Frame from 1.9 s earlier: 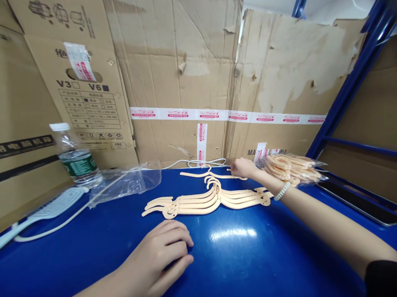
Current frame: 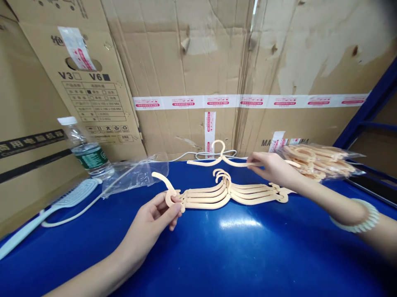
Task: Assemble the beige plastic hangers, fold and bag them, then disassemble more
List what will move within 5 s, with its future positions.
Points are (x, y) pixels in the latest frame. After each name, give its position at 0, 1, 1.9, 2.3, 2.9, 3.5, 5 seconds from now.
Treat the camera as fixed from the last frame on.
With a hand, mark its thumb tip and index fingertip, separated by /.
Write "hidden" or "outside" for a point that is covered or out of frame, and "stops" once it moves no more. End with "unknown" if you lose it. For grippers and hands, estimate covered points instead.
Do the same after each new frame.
beige folding plastic hanger: (222, 159) (232, 195) (240, 205) (238, 207) (228, 191) (233, 171) (224, 181)
beige folding plastic hanger: (229, 195) (229, 195) (229, 195) (229, 195) (229, 195) (229, 195) (225, 177)
beige hanger end piece: (168, 188) (164, 199) (164, 199) (161, 199) (157, 198) (157, 187) hidden
stack of beige plastic hangers: (226, 186) (226, 186) (226, 186) (226, 186) (226, 186) (226, 186) (224, 172)
left hand: (183, 201)/(180, 206) (184, 204)/(178, 209) (182, 210)/(176, 213) (181, 211)/(173, 213) (181, 207)/(168, 208) (189, 212)/(187, 216) (205, 225)/(208, 196)
right hand: (249, 166)/(250, 166) (265, 193)/(263, 192) (266, 198)/(258, 196) (268, 202)/(258, 199) (261, 208)/(254, 200) (259, 201)/(253, 189) (239, 196)/(236, 176)

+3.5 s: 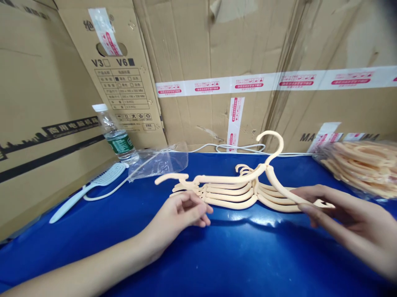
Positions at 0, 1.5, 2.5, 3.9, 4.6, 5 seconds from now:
beige folding plastic hanger: (265, 168) (252, 179) (256, 177) stops
beige folding plastic hanger: (256, 196) (250, 174) (247, 169) stops
stack of beige plastic hangers: (254, 188) (247, 168) (245, 165) stops
left hand: (211, 210)/(208, 213) (227, 226)/(230, 194) (261, 282)/(238, 267) (266, 294)/(238, 278) outside/(245, 280) outside/(246, 279)
right hand: (302, 210)/(292, 194) (268, 198)/(265, 174) (271, 296)/outside (278, 296)/outside outside outside

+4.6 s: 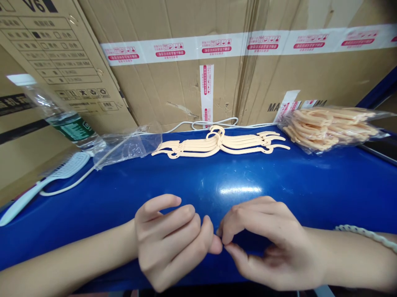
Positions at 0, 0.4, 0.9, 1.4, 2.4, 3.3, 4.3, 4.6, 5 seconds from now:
beige folding plastic hanger: (220, 145) (220, 145) (220, 145) (220, 145) (220, 145) (218, 145) (220, 137) (224, 131) (220, 133)
left hand: (220, 235)/(207, 226) (221, 232)/(208, 226) (222, 235)/(209, 227) (214, 241)/(203, 233) (203, 206)/(199, 202) (170, 178)/(173, 187) (160, 180)/(193, 175) (186, 162)/(194, 158) (170, 151)/(168, 145)
right hand: (231, 245)/(225, 256) (232, 242)/(227, 257) (235, 240)/(233, 255) (227, 254)/(212, 254) (242, 165)/(232, 160) (252, 150)/(247, 146) (256, 147)/(259, 148) (259, 144)/(262, 145) (258, 148)/(261, 149)

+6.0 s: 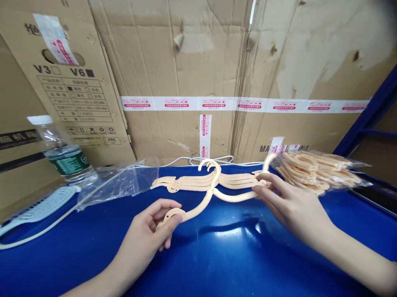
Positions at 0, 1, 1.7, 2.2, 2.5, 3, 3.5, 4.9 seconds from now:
beige folding plastic hanger: (212, 189) (212, 188) (214, 262) (217, 260) (216, 255) (217, 248) (218, 247) (220, 247)
left hand: (184, 212)/(180, 209) (183, 209)/(173, 197) (205, 235)/(200, 227) (205, 242)/(206, 222) (205, 241)/(205, 230) (201, 247)/(205, 229) (194, 258)/(209, 231) (195, 257)/(211, 254)
right hand: (264, 194)/(256, 191) (258, 196)/(252, 187) (241, 254)/(230, 248) outside/(220, 248) outside/(222, 252) (241, 276)/(213, 236) (331, 236)/(277, 229) (246, 247)/(237, 245)

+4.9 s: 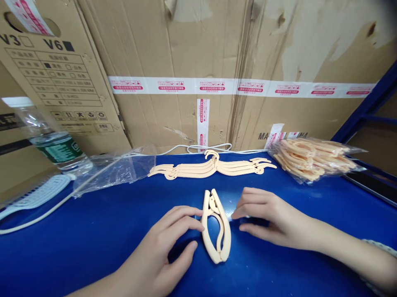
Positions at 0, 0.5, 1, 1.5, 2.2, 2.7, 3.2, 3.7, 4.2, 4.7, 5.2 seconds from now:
beige folding plastic hanger: (216, 228) (207, 220) (204, 213) stops
beige folding plastic hanger: (216, 168) (216, 168) (216, 168) (216, 168) (216, 168) (216, 168) (216, 168) (216, 168) (216, 168) (216, 168) (220, 157)
left hand: (193, 237)/(208, 234) (189, 231)/(202, 225) (182, 211)/(190, 216) (183, 210)/(186, 215) (178, 239)/(189, 241) (182, 235)/(188, 236) (180, 216)/(189, 221) (178, 215)/(177, 230) (172, 214)/(171, 216) (171, 214)/(170, 223) (167, 205)/(165, 223)
right hand: (242, 227)/(233, 226) (240, 230)/(216, 218) (238, 246)/(215, 209) (239, 238)/(220, 210) unknown

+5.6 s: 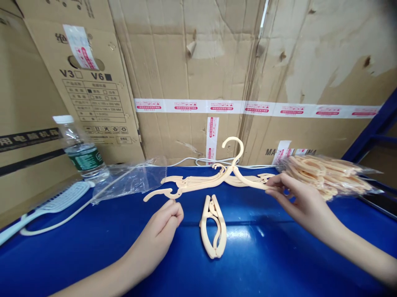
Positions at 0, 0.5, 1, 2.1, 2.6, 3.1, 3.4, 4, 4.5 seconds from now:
beige folding plastic hanger: (232, 168) (237, 179) (237, 177) (229, 182) (225, 186) (225, 183) (224, 183) (237, 253) (226, 249)
left hand: (176, 216)/(174, 228) (178, 211)/(179, 220) (175, 213)/(174, 223) (190, 212)/(193, 195) (191, 207)/(196, 212) (191, 206)/(197, 210) (189, 203)/(193, 207) (204, 215)/(199, 228) (211, 229)/(200, 233)
right hand: (270, 189)/(270, 190) (268, 202)/(269, 205) (268, 200)/(270, 203) (265, 207)/(267, 208) (277, 206)/(265, 200) (273, 204)/(265, 199) (270, 202)/(266, 192) (265, 208)/(270, 209) (268, 281)/(239, 241)

